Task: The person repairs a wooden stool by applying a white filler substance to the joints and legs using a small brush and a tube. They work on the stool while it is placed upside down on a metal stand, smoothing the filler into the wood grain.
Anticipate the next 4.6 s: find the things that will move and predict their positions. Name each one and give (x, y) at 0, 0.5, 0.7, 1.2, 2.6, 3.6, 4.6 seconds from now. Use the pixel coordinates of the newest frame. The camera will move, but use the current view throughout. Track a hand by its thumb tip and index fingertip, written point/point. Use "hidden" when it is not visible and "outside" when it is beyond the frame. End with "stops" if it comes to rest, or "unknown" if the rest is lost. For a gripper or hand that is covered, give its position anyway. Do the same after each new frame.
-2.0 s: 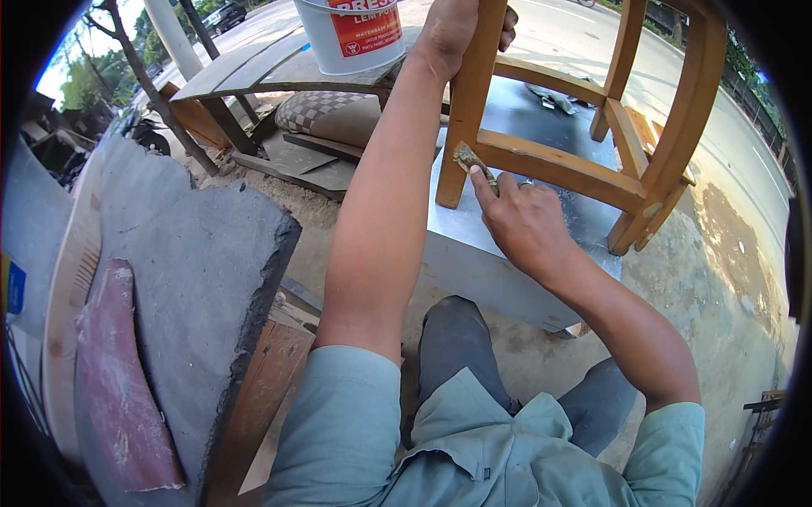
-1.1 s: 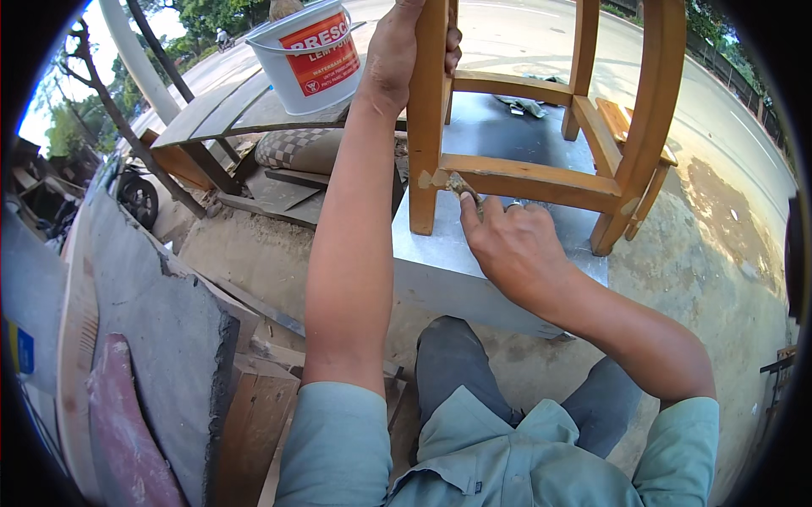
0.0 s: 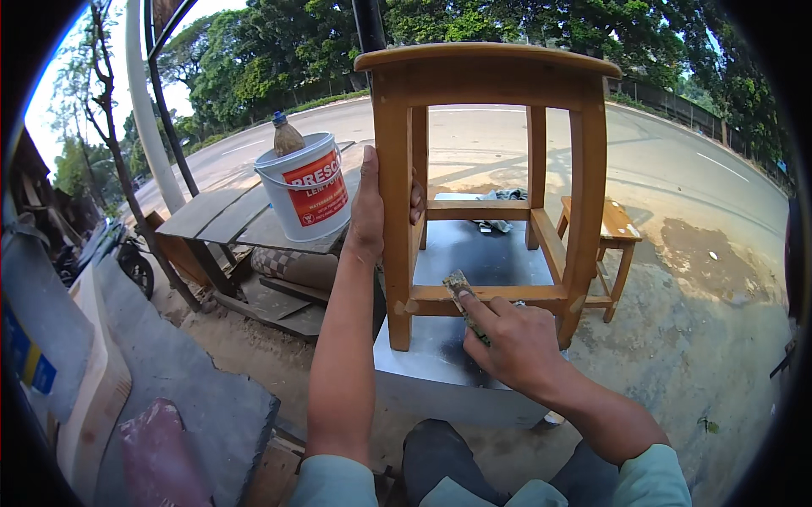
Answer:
wooden stool: (485, 196) (490, 193) (483, 192) (501, 187) (473, 193) (453, 180) (415, 176)
green-handled putty knife: (467, 304) (576, 225) (596, 202) (614, 88) (628, 236) (576, 319) (581, 326)
left hand: (363, 148)/(414, 175) (371, 149)/(407, 177) (371, 151)/(402, 178) (362, 151)/(391, 174) (366, 151)/(388, 168) (347, 147)/(340, 149) (331, 149)/(319, 150)
right hand: (476, 332)/(469, 295) (568, 250)/(574, 207) (594, 220)/(602, 177) (569, 84)/(613, 69) (609, 247)/(625, 220) (576, 333)/(572, 308) (583, 347)/(575, 326)

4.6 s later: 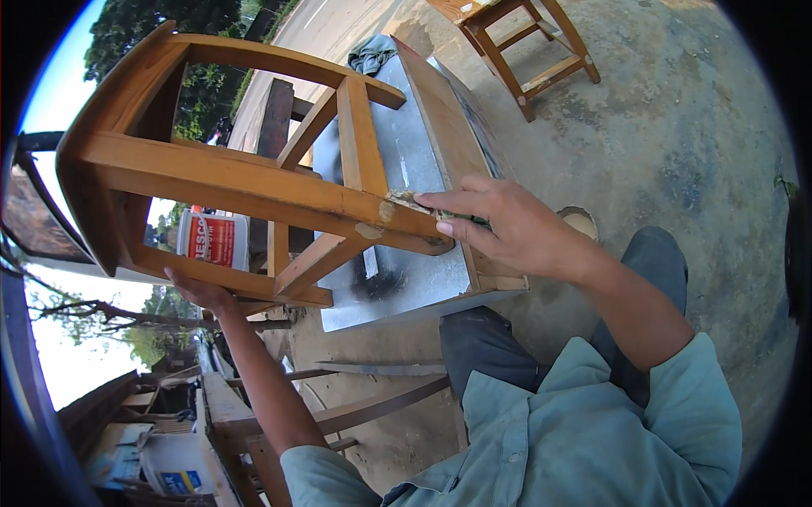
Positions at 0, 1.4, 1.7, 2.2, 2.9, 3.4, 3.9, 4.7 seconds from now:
wooden stool: (235, 184) (227, 205) (233, 194) (224, 211) (227, 207) (228, 199) (245, 170) (254, 175)
green-handled putty knife: (429, 208) (435, 213) (418, 154) (383, 166) (380, 162) (409, 166) (518, 145) (608, 267)
left hand: (167, 274)/(177, 256) (167, 279)/(178, 266) (166, 275)/(178, 260) (167, 282)/(186, 268) (164, 282)/(187, 266) (168, 279)/(178, 266) (169, 271)/(184, 256) (357, 255)/(322, 227)
right hand: (446, 236)/(424, 211) (452, 238)/(427, 207) (426, 172)/(410, 154) (386, 184)/(393, 155) (383, 171)/(398, 132) (409, 180)/(429, 150) (525, 137)/(545, 142) (608, 272)/(613, 274)

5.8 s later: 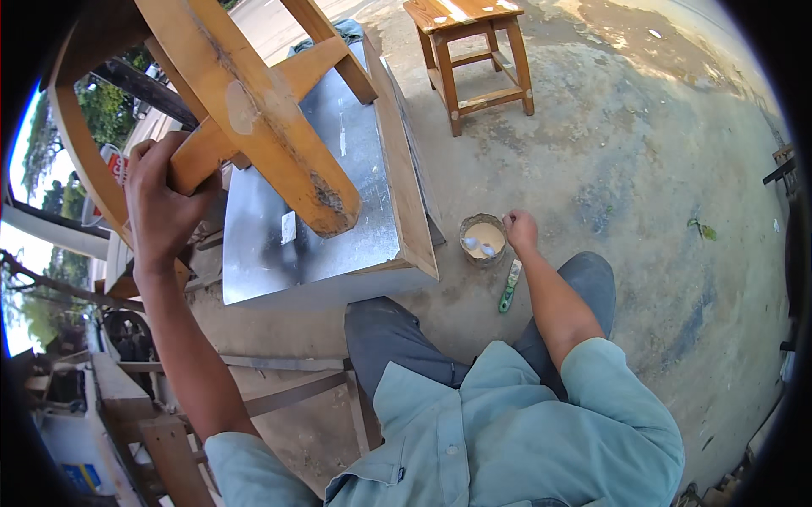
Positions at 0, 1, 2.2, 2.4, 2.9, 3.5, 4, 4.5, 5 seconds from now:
wooden stool: (209, 82) (189, 31) (185, 31) (180, 47) (199, 78) (206, 88) (208, 80) (207, 78) (207, 70)
left hand: (210, 170)/(193, 138) (221, 71)/(202, 55) (231, 86)/(202, 101) (223, 104)/(195, 120) (228, 105)/(226, 139) (220, 109)/(214, 143) (216, 118)/(203, 144) (214, 115)/(198, 144) (175, 139)/(180, 150)
right hand: (507, 219)/(509, 218) (493, 254)/(491, 244) (658, 335)/(659, 338) (668, 358)/(671, 361) (673, 348)/(676, 346) (573, 100)/(581, 126) (247, 31)/(282, 35) (252, 49)/(284, 40) (132, 77)/(181, 42)

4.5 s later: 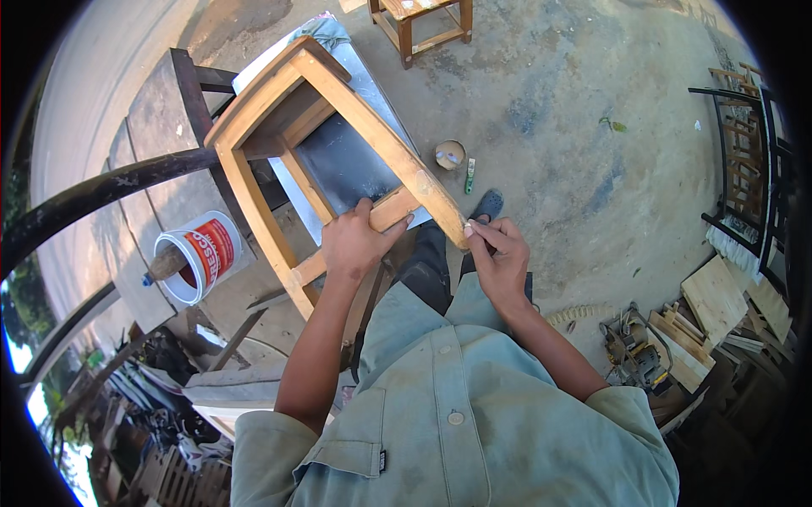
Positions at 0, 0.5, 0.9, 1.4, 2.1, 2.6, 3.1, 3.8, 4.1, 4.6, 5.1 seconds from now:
wooden stool: (327, 171) (321, 164) (320, 167) (329, 159) (340, 166) (302, 221) (317, 209) (333, 169) (336, 183) (316, 191) (281, 214)
left hand: (410, 221)/(370, 220) (390, 236)/(354, 227) (388, 238)/(353, 230) (401, 228)/(363, 225) (382, 256)/(352, 234) (312, 283)/(303, 289) (337, 256)/(316, 259) (392, 224)/(350, 219) (448, 280)/(440, 254) (419, 232)/(419, 212) (376, 296)/(381, 273)
right hand: (471, 231)/(471, 221) (449, 254)/(452, 236) (442, 252)/(448, 234) (447, 244)/(460, 220) (492, 186)/(493, 178) (450, 172)/(451, 175) (447, 168)/(448, 170) (466, 99)/(463, 100) (439, 128)/(431, 129) (333, 170)/(329, 170) (282, 226)/(279, 231)

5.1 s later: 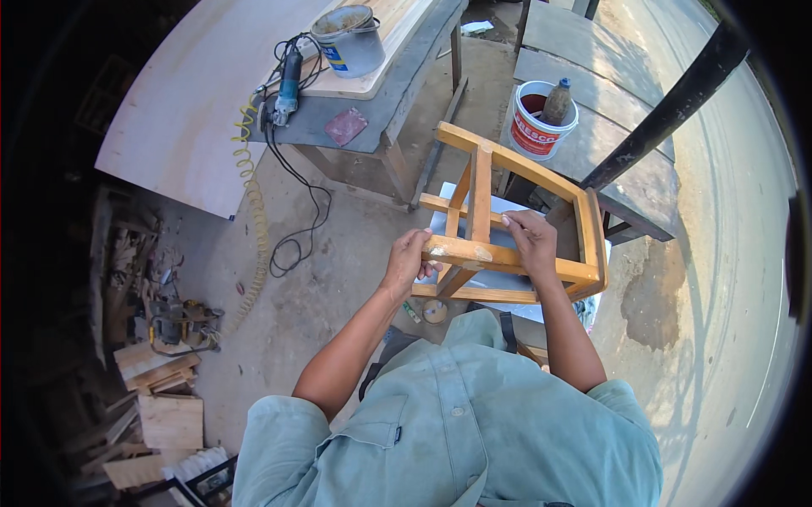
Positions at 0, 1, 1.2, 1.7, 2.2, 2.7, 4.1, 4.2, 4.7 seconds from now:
wooden stool: (514, 228) (502, 234) (503, 225) (503, 225) (502, 224) (500, 227) (433, 179) (423, 165) (496, 239)
small round tub of filler: (434, 311) (434, 311) (434, 311) (434, 311) (434, 311) (434, 311) (434, 311) (434, 311) (461, 355)
left hand: (427, 230)/(434, 241) (419, 185)/(431, 201) (421, 172)/(434, 190) (418, 167)/(434, 183) (417, 166)/(435, 179) (422, 165)/(431, 162) (402, 88)/(404, 73) (400, 86)/(402, 68) (427, 151)/(435, 143)
right hand: (508, 222)/(507, 216) (501, 193)/(501, 189) (443, 188)/(442, 182) (435, 193)/(434, 186) (431, 192)/(431, 183) (429, 197)/(431, 175) (431, 337)/(439, 339) (431, 324)/(439, 328) (460, 372)/(460, 371)

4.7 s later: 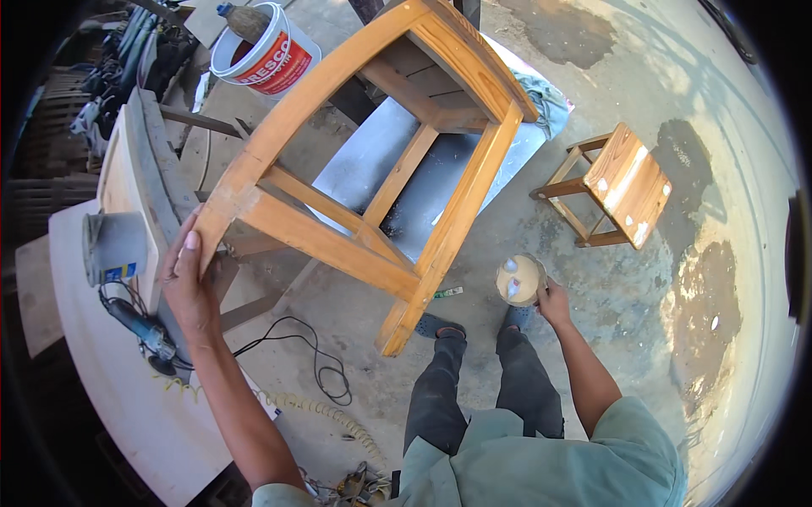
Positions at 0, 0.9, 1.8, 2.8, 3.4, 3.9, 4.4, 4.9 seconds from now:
wooden stool: (374, 171) (346, 135) (286, 151) (286, 170) (275, 183) (276, 190) stops
small round tub of filler: (520, 280) (441, 190) stops
left hand: (188, 231)/(195, 210) (234, 250)/(230, 227) (251, 255)/(243, 229) (250, 233)/(246, 211) (243, 228)/(242, 207) (241, 228)/(241, 205) (247, 234)/(241, 204) (250, 236)/(243, 204)
right hand: (539, 287)/(538, 284) (505, 202)/(506, 200) (475, 201)/(473, 196) (294, 189)/(291, 181) (241, 223)/(213, 227) (250, 235)/(217, 221) (248, 245)/(220, 238) (235, 246)/(214, 244)

